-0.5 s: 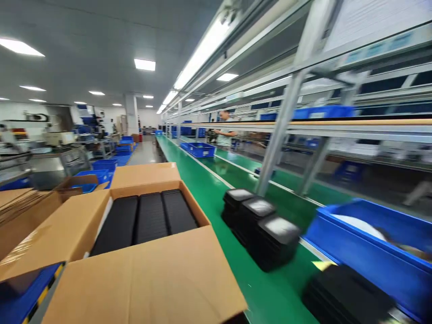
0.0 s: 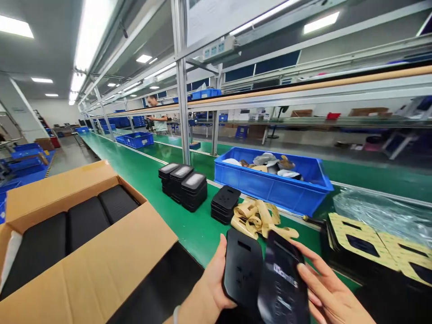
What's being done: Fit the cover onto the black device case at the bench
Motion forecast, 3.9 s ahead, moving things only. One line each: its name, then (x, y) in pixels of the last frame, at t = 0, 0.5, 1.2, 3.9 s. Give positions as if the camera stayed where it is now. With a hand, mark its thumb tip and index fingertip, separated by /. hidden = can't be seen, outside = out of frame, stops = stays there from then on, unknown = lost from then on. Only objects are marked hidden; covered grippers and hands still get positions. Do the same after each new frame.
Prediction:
black device case: (243, 268) (261, 285) (262, 282) hidden
black Mantis logo cover: hidden (266, 282) (266, 280) outside
left hand: (220, 232)/(264, 256) (236, 241)/(280, 263) (235, 240)/(283, 264) outside

